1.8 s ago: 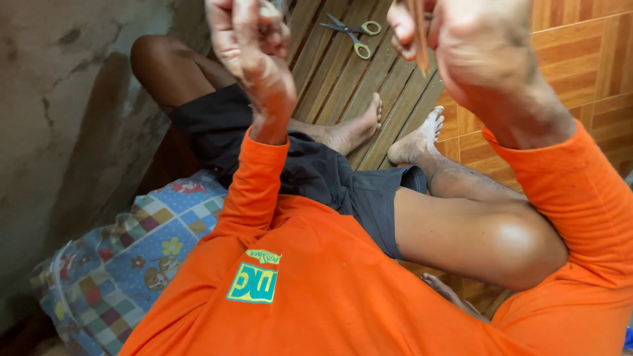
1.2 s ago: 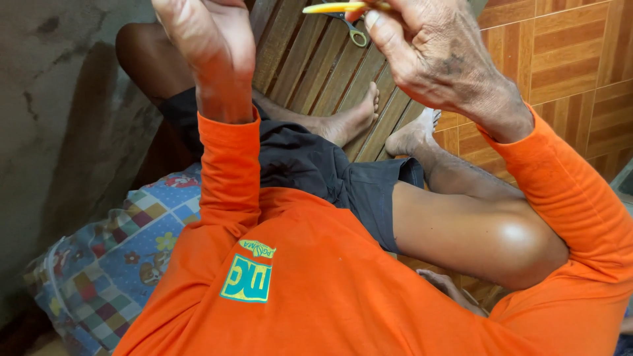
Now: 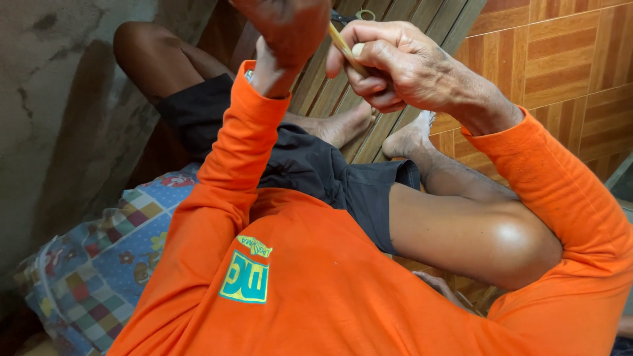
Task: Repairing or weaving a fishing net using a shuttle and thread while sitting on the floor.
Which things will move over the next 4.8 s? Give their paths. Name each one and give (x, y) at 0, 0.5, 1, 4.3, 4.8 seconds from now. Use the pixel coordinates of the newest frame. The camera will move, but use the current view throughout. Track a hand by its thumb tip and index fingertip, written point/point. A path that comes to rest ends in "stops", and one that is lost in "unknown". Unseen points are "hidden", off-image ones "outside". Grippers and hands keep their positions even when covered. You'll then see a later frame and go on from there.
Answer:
clear fishing net on a metal ring: hidden hidden outside hidden (319, 4)
right hand: (357, 54)/(341, 72) (389, 0)/(364, 24) outside outside outside

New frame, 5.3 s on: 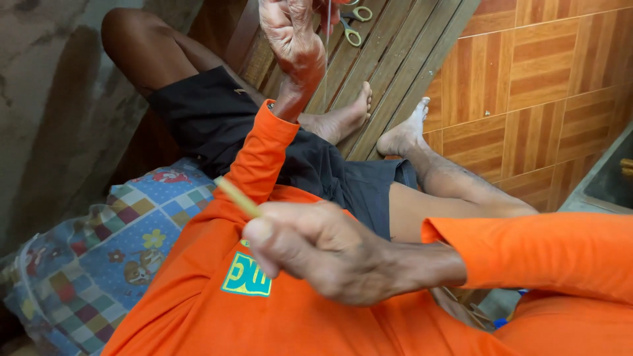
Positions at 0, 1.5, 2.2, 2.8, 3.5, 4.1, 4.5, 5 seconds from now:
yellow netting shuttle: (244, 202) (520, 99) (419, 38) (375, 12) hidden hidden hidden hidden
clear fishing net on a metal ring: (344, 3) outside outside (321, 2) (336, 6) (338, 6) (343, 4) outside
left hand: outside outside outside (276, 3)/outside (282, 2)/outside outside outside outside
right hand: (265, 231)/(276, 265) (478, 140)/(414, 146) outside/(611, 84) (396, 21)/(386, 27) outside/(414, 27) outside/(379, 17) outside/(365, 5) outside

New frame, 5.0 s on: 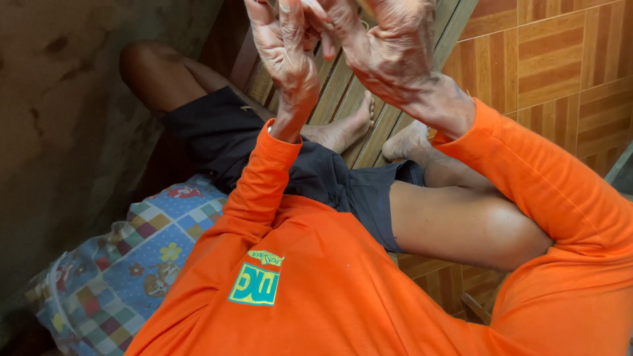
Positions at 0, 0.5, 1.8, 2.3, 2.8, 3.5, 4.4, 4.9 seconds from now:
yellow netting shuttle: hidden (443, 69) (381, 11) hidden hidden outside (394, 114) (343, 151)
clear fishing net on a metal ring: (330, 8) (330, 3) outside hidden hidden (321, 9) (297, 13) (304, 14)
left hand: (293, 10)/outside (304, 1)/outside outside unknown
right hand: (323, 2)/outside (583, 12)/outside outside (364, 6)/(368, 15) outside/(321, 0) outside/(340, 11) (369, 121)/(364, 120) (334, 143)/(338, 141)

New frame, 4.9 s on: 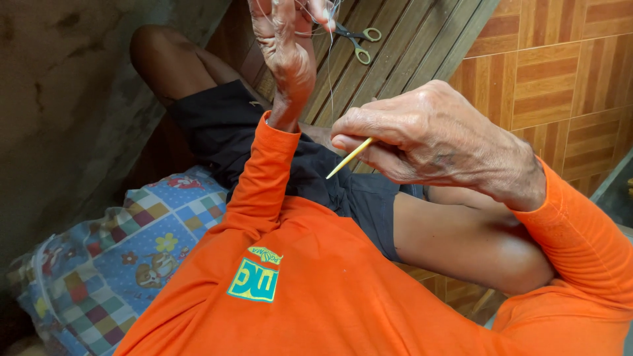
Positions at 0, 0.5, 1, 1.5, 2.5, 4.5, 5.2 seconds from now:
yellow netting shuttle: (357, 151) (322, 156) (319, 117) (355, 32) (358, 22) (482, 38) (364, 151)
clear fishing net on a metal ring: (324, 14) (330, 15) (330, 13) (325, 14) (329, 12) (308, 20) (314, 21)
left hand: (290, 8)/outside (311, 9)/outside (285, 14)/outside (282, 14)/outside (290, 15)/outside (272, 18)/outside (272, 19)/outside
right hand: (348, 143)/(352, 141) (319, 138)/(313, 128) (311, 123)/(311, 91) (369, 48)/(355, 56) (360, 33)/(349, 28) (413, 55)/(402, 35) (374, 153)/(359, 142)

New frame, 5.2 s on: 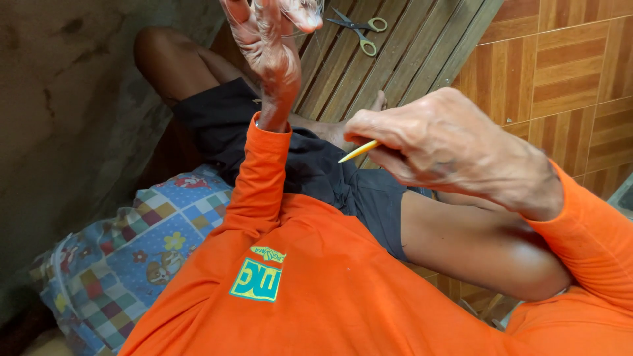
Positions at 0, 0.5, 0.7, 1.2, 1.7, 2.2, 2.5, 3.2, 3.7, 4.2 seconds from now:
yellow netting shuttle: (365, 148) (345, 156) (361, 146) (384, 147) (456, 117) (398, 130) (344, 148) (358, 43) (354, 35) (354, 38)
clear fishing net on a metal ring: (311, 12) (315, 17) (316, 9) (314, 12) (322, 19) (336, 13) (335, 16) (339, 15) stops
left hand: (268, 11)/outside (277, 13)/outside (270, 9)/outside (295, 13)/outside (306, 28)/(282, 19) (329, 44)/(294, 18) (295, 32)/(293, 19) (290, 32)/(303, 24) (292, 31)/(303, 20) (293, 27)/(304, 12)
right hand: (376, 150)/(359, 139) (360, 155)/(350, 142) (364, 150)/(356, 142) (378, 155)/(349, 148) (400, 135)/(385, 136) (359, 142)/(335, 129) (339, 154)/(304, 135) (365, 65)/(368, 69) (365, 52)/(370, 63) (365, 54)/(373, 66)

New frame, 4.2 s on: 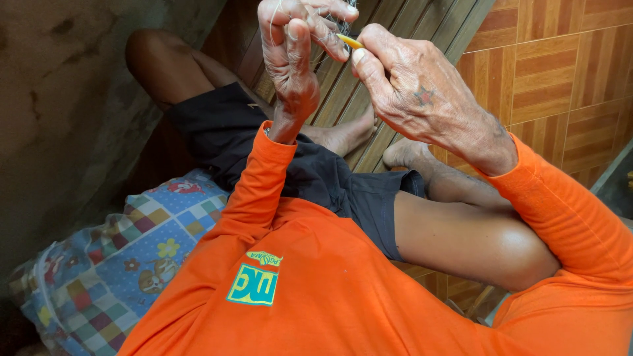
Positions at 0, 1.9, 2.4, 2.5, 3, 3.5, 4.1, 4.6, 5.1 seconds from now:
yellow netting shuttle: (352, 43) hidden (428, 110) (416, 135) (516, 54) (333, 152) (346, 139) (351, 137) (362, 147)
clear fishing net on a metal ring: (340, 19) (339, 19) (318, 17) (319, 19) (316, 18) (323, 20) (321, 11) stops
left hand: (295, 30)/(305, 16) (310, 23)/outside (274, 12)/outside (275, 13)/outside (275, 9)/outside (281, 11)/outside (282, 11)/outside (276, 1)/outside (295, 1)/outside
right hand: (362, 57)/(369, 69) (527, 30)/(527, 44) (414, 121)/(399, 113) (405, 148)/(387, 131) (456, 59)/(447, 60) (345, 152)/(337, 140) (353, 139)/(347, 130) (356, 138)/(351, 130) (360, 148)/(356, 141)

